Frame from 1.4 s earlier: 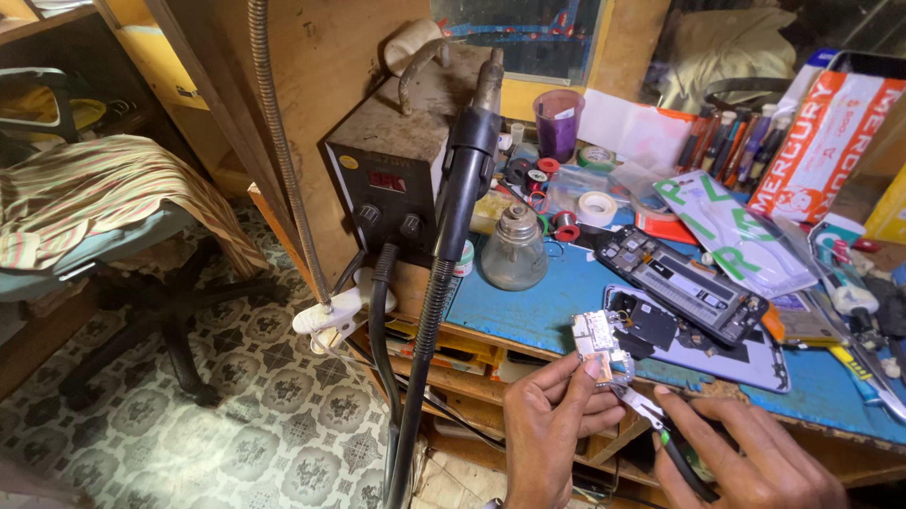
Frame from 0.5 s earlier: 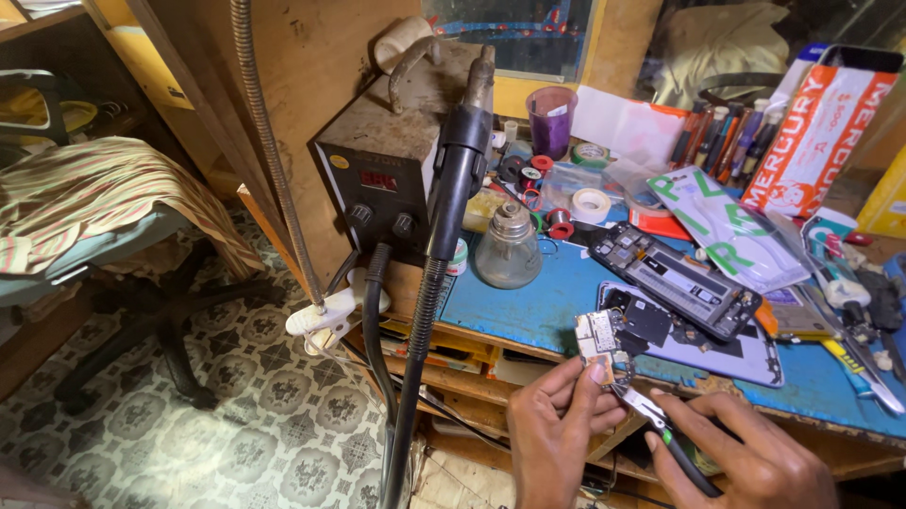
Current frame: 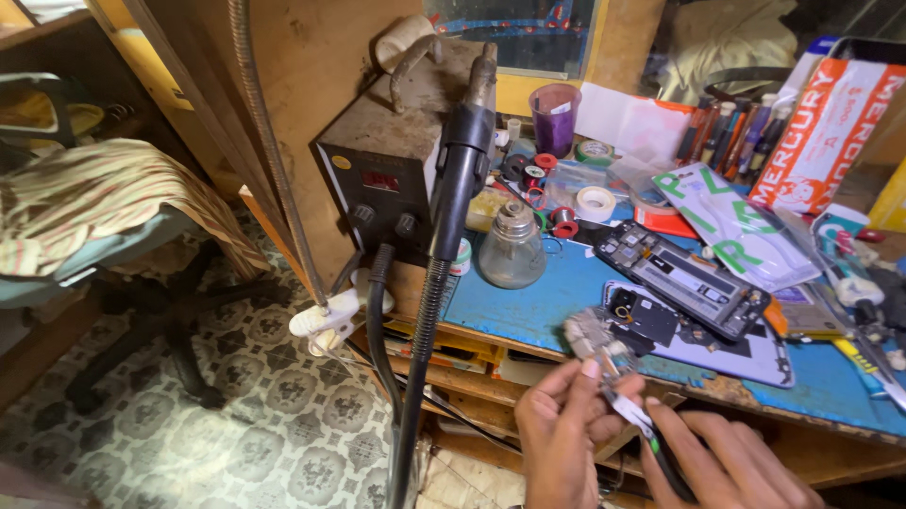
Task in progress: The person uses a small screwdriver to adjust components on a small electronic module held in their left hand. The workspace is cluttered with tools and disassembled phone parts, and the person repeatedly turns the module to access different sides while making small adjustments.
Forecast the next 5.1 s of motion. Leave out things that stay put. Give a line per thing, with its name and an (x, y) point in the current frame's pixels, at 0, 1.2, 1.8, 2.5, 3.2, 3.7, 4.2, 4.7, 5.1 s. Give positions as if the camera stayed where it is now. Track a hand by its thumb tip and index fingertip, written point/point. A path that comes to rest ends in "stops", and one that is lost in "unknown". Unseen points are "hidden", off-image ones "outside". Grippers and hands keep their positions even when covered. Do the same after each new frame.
small phone circuit board: (600, 348) (647, 386) (655, 381) (668, 387) (660, 371) (668, 374) (631, 381) (638, 386) (619, 363)
cutting pliers with black and green handles: (653, 441) (697, 452) (696, 430) (733, 425) (769, 413) (755, 395) (715, 439) (686, 446) (751, 407)
left hand: (590, 365)/(608, 363) (625, 392)/(633, 372) (642, 410)/(640, 379) (665, 424)/(654, 382) (631, 398)/(631, 373) (641, 403)/(648, 383) (616, 382)/(626, 368) (626, 396)/(637, 369) (615, 381)/(603, 348)
right hand: (654, 439)/(663, 402) (670, 444)/(678, 404) (662, 421)/(683, 392) (678, 419)/(703, 409) (713, 397)/(746, 383) (695, 404)/(720, 384) (667, 422)/(695, 406) (666, 433)/(671, 409) (682, 406)/(713, 394)

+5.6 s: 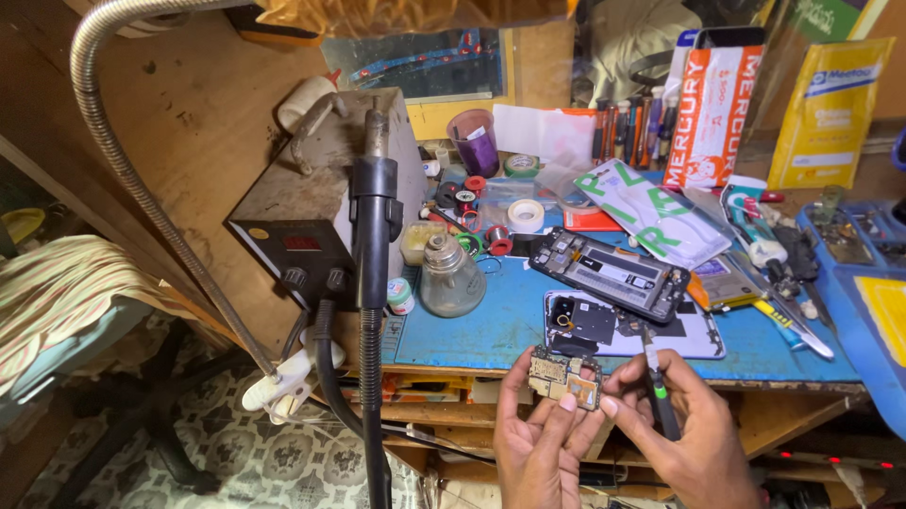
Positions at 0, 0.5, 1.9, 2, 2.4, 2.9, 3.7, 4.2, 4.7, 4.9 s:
small phone circuit board: (563, 379) (567, 379) (553, 392) (554, 394) (556, 392) (568, 391) (585, 389) (589, 390) (597, 389) (598, 387)
cutting pliers with black and green handles: (660, 390) (663, 391) (897, 367) outside outside stops
left hand: (568, 396)/(531, 348) (577, 394)/(528, 349) (558, 401)/(546, 363) (556, 403)/(545, 366) (555, 404)/(548, 366) (564, 401)/(553, 373) (585, 396)/(580, 379) (580, 397)/(582, 380) (593, 404)/(594, 377) (594, 403)/(595, 376)
right hand: (610, 405)/(624, 382) (620, 410)/(633, 382) (905, 416)/outside (897, 420)/outside outside (839, 450)/(839, 423) (634, 405)/(625, 376) (640, 398)/(636, 371) (625, 404)/(626, 381) (624, 400)/(626, 383)

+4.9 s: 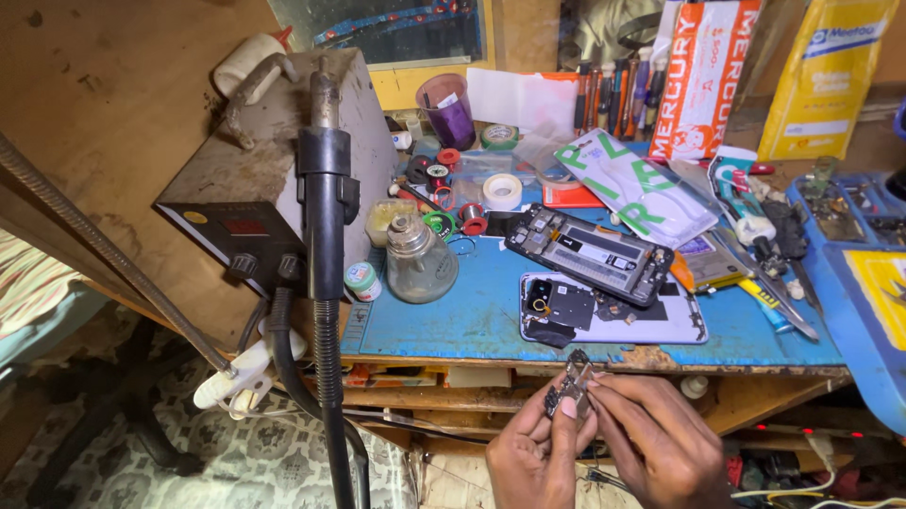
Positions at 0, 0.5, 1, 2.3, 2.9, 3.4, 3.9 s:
small phone circuit board: (571, 385) (569, 384) (562, 384) (570, 389) (567, 390) (537, 389) (543, 373)
thin yellow-handled screwdriver tool: (766, 301) (766, 301) (766, 301) (766, 301) (766, 301) (760, 299) (871, 279)
left hand: (566, 401)/(568, 370) (563, 401)/(566, 373) (547, 388)/(562, 374) (557, 392)/(572, 376) (559, 401)/(557, 383) (540, 391)/(543, 368) (540, 373)/(544, 368)
right hand: (597, 400)/(599, 382) (602, 401)/(601, 381) (610, 396)/(610, 377) (604, 406)/(604, 385) (607, 400)/(616, 387) (759, 314)/(774, 291) (843, 333)/(828, 320)

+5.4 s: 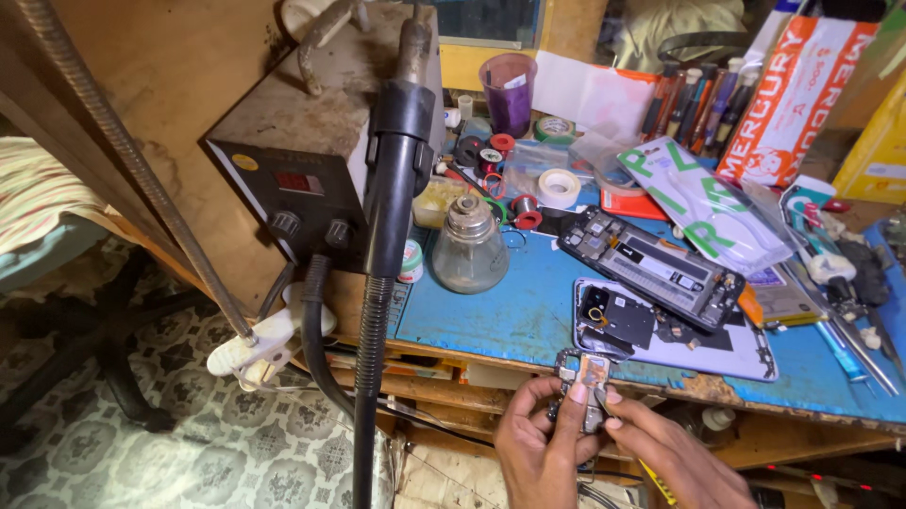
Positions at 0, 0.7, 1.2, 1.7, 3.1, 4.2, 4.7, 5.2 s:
thin yellow-handled screwdriver tool: (647, 468) (649, 476) (652, 476) (655, 476) (620, 410) (699, 419) (658, 409) (662, 415)
right hand: (629, 476)/(616, 417) (631, 471)/(619, 419) (620, 457)/(606, 409) (624, 431)/(621, 409) (615, 361)/(627, 356) (680, 406)/(671, 378) (651, 402)/(651, 385) (643, 405)/(641, 380)

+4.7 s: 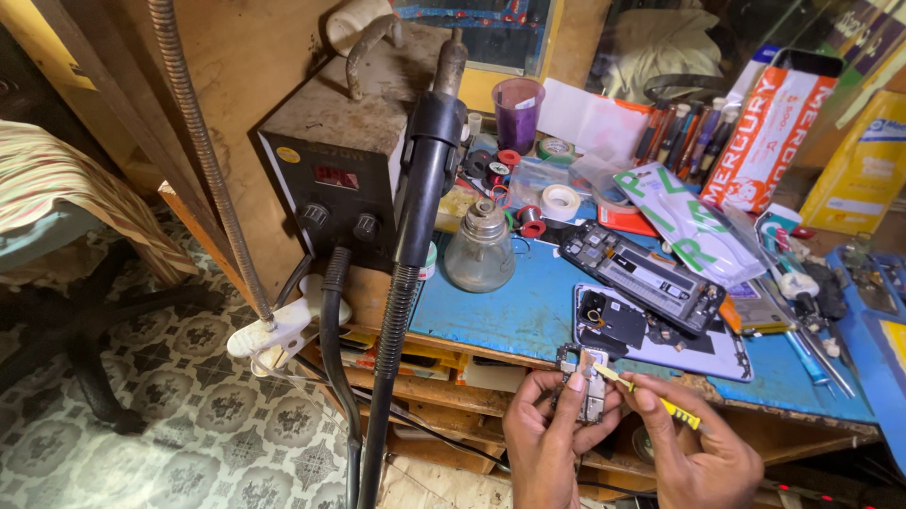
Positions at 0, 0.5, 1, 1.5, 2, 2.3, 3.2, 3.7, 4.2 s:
small phone circuit board: (583, 382) (582, 383) (589, 387) (602, 386) (607, 390) (602, 386) (607, 385) stops
thin yellow-handled screwdriver tool: (651, 399) (654, 404) (714, 415) (682, 408) (673, 437) (746, 457) (706, 459) stops
left hand: (576, 375)/(579, 379) (574, 376)/(575, 380) (588, 389)/(588, 378) (598, 401)/(592, 368) (598, 398)/(597, 376) (601, 393)/(591, 369) (599, 381)/(601, 365) stops
right hand: (644, 395)/(643, 380) (636, 397)/(634, 375) (680, 397)/(664, 383) (623, 384)/(632, 375) (634, 407)/(643, 400) (693, 424)/(693, 413) (660, 436)/(653, 413) (661, 438)/(653, 419) (662, 439)/(655, 421)

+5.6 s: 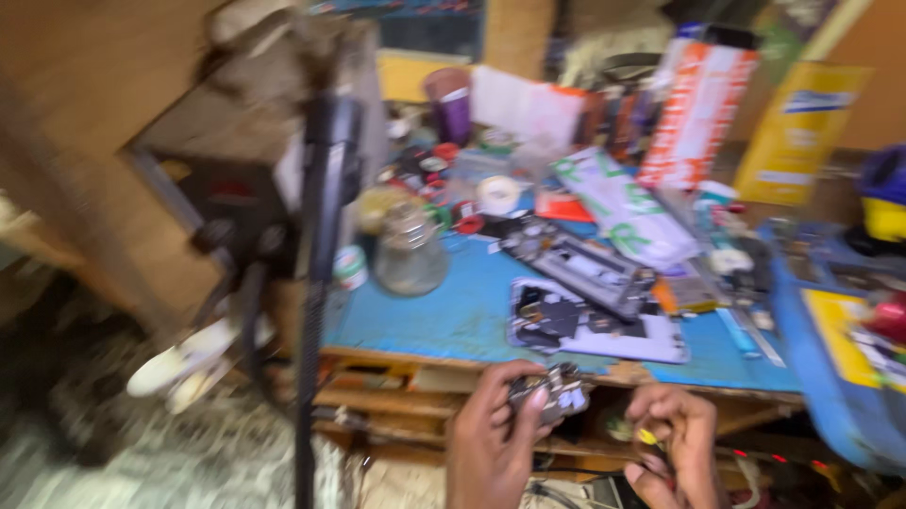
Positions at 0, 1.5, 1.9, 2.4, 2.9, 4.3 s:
small phone circuit board: (549, 394) (568, 411) (530, 383) (529, 375) (529, 371) (531, 380)
cutting pliers with black and green handles: hidden (861, 487) (719, 434) (643, 454) (603, 452) (603, 446)
thin yellow-handled screwdriver tool: (648, 438) (733, 340) stops
left hand: (535, 397)/(528, 368) (554, 420)/(561, 393) (516, 388)/(532, 378) (512, 379)/(530, 373) (517, 379)/(531, 369) (518, 385)/(531, 378)
right hand: (628, 441)/(649, 404) outside/(839, 458) (753, 417)/(684, 421) (631, 472)/(627, 410) (600, 455)/(596, 410) (603, 448)/(584, 394)

